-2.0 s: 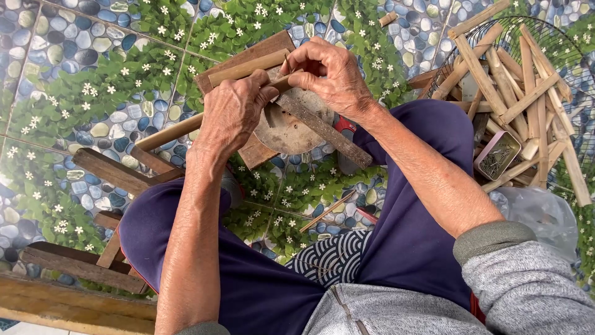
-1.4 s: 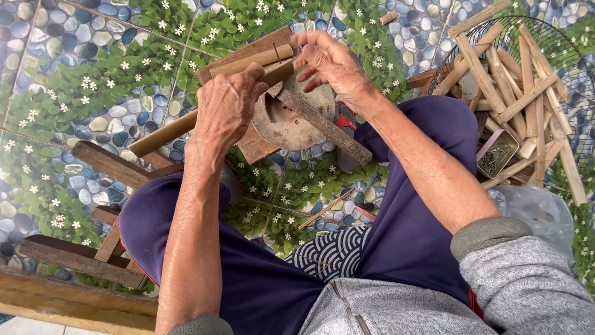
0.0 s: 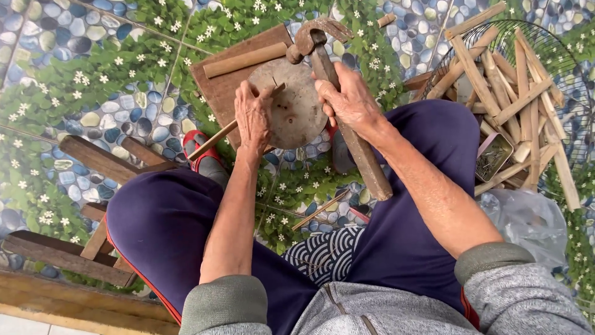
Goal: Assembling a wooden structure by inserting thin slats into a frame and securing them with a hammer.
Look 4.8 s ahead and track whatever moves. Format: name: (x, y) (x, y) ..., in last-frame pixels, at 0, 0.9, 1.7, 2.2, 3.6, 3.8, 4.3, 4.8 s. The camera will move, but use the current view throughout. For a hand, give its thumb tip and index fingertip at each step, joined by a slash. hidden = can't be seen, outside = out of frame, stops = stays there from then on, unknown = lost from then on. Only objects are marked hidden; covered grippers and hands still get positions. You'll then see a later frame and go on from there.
claw hammer with wooden handle: (333, 88) (316, 92) (311, 88) (306, 88) (302, 83) (304, 88) stops
left hand: (270, 99)/(272, 91) (269, 86)/(273, 78) (272, 90)/(273, 86) (271, 92)/(273, 87) (273, 86)/(275, 85) (275, 91)/(274, 85) (274, 82)/(274, 86) (274, 89)/(274, 87)
right hand: (315, 84)/(317, 84) (296, 85)/(298, 58) (292, 82)/(293, 69) (291, 79)/(286, 49) (288, 72)/(279, 38) (288, 83)/(288, 69) (291, 70)/(286, 39) (291, 81)/(291, 72)

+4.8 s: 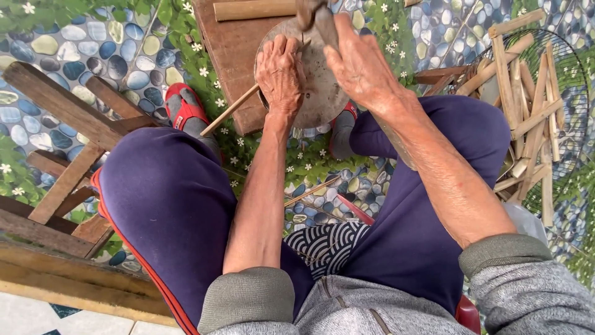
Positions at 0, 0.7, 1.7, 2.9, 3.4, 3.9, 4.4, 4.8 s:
right hand: (327, 48)/(329, 37) (327, 34)/outside (318, 53)/(322, 42) (326, 55)/(329, 27) (329, 44)/outside (328, 56)/(332, 41) (329, 47)/(330, 35) (327, 48)/(330, 29)

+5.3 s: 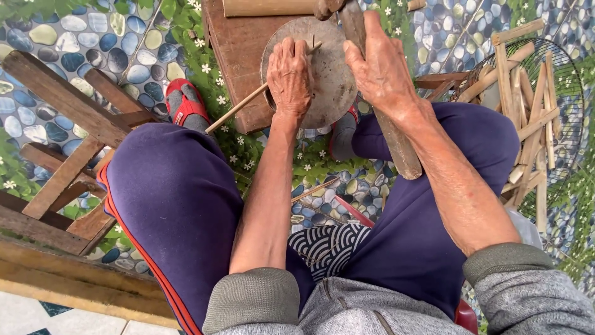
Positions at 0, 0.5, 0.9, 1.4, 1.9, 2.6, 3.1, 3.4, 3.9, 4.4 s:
claw hammer with wooden handle: (364, 63) (360, 64) (374, 60) (359, 62) (382, 61) (410, 54) (428, 41) (460, 26) (445, 26) (373, 53)
long thin bamboo slat: (264, 87) (265, 88) (264, 86) (266, 88) (267, 91) (272, 63) (292, 31) (321, 20) (289, 26) (252, 70)
left hand: (305, 50)/(301, 53) (300, 54)/(303, 54) (302, 48)/(301, 53) (303, 49)/(302, 54) (290, 75)/(308, 43) (291, 65)/(317, 33) (294, 21)/outside (322, 12)/outside (309, 15)/(326, 6) (262, 63)/(270, 61)
right hand: (344, 48)/(358, 12) (345, 41)/(346, 32) (349, 39)/outside (337, 46)/(343, 24) (357, 36)/(365, 19) (393, 26)/(404, 2) (421, 11)/outside outside outside (354, 30)/(363, 34)

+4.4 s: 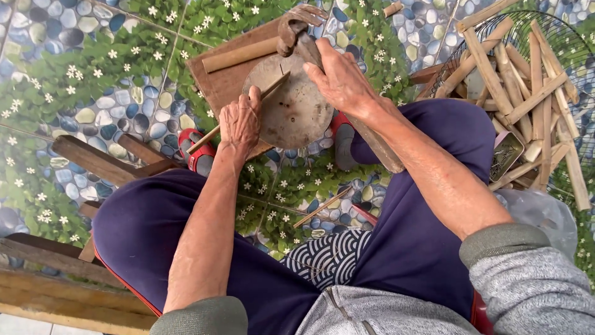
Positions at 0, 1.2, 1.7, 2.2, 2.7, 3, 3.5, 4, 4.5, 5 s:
claw hammer with wooden handle: (327, 79) (356, 86) (357, 112) (347, 118) (348, 122) (349, 107) (349, 97) (332, 116) (328, 119) (334, 118)
long thin bamboo slat: (239, 113) (264, 119) (266, 121) (248, 136) (225, 120) (230, 112) (233, 103) (228, 117) (228, 117) (236, 129)
left hand: (246, 105)/(252, 102) (280, 113)/(277, 110) (270, 114)/(276, 115) (251, 129)/(251, 130) (230, 124)/(226, 127) (234, 114)/(228, 120) (234, 103)/(234, 110) (224, 110)/(228, 119) (224, 109)/(229, 123) (240, 128)/(235, 133)
right hand: (305, 65)/(314, 66) (331, 46)/(329, 46) (338, 93)/(345, 95) (328, 98)/(333, 96) (342, 98)/(345, 100) (341, 86)/(365, 79) (336, 85)/(357, 69) (319, 100)/(326, 93) (313, 108)/(332, 88) (319, 104)/(334, 92)

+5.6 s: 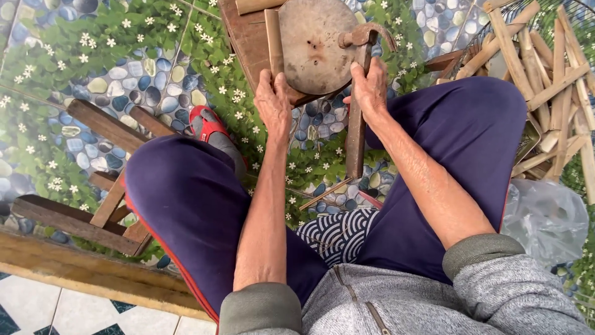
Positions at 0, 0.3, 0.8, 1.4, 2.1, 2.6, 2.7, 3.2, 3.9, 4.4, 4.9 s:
claw hammer with wooden handle: (360, 86) (353, 92) (342, 113) (315, 105) (306, 98) (302, 99) (301, 104) (300, 103) (332, 79) (340, 79) (334, 76)
long thin bamboo slat: (277, 70) (269, 100) (242, 126) (236, 131) (237, 132) (235, 133) (234, 134) (236, 134) (236, 129) (251, 110) (251, 111)
left hand: (278, 73)/(277, 88) (275, 94)/(270, 99) (247, 121)/(250, 116) (236, 130)/(242, 124) (236, 129)/(243, 125) (235, 130)/(241, 126) (235, 131)/(241, 127) (235, 130)/(241, 127) (246, 124)/(241, 124) (253, 106)/(258, 104) (250, 110)/(256, 107)
right hand: (353, 62)/(361, 64) (342, 67)/(343, 65) (318, 94)/(326, 100) (286, 99)/(294, 88) (276, 90)/(283, 76) (278, 98)/(274, 69) (276, 103)/(286, 87) (274, 103)/(276, 73) (304, 64)/(315, 55) (313, 72)/(320, 47) (306, 65)/(310, 41)

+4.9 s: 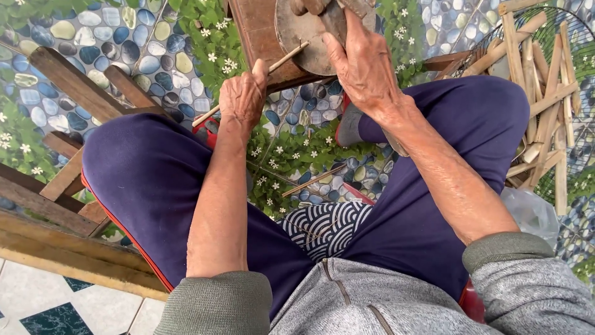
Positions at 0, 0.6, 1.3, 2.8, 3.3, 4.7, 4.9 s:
claw hammer with wooden handle: (353, 54) (332, 85) (309, 97) (442, 6) (459, 4) (346, 31) (337, 76)
long thin bamboo slat: (250, 84) (224, 113) (226, 118) (333, 42) outside outside outside
left hand: (248, 83)/(256, 80) (245, 106)/(232, 107) (228, 116)/(231, 114) (360, 19)/(359, 31) (382, 15)/(370, 12) outside outside
right hand: (325, 37)/(332, 10) (300, 76)/(307, 58) (286, 89)/(292, 68) outside outside outside (330, 15)/(323, 54)

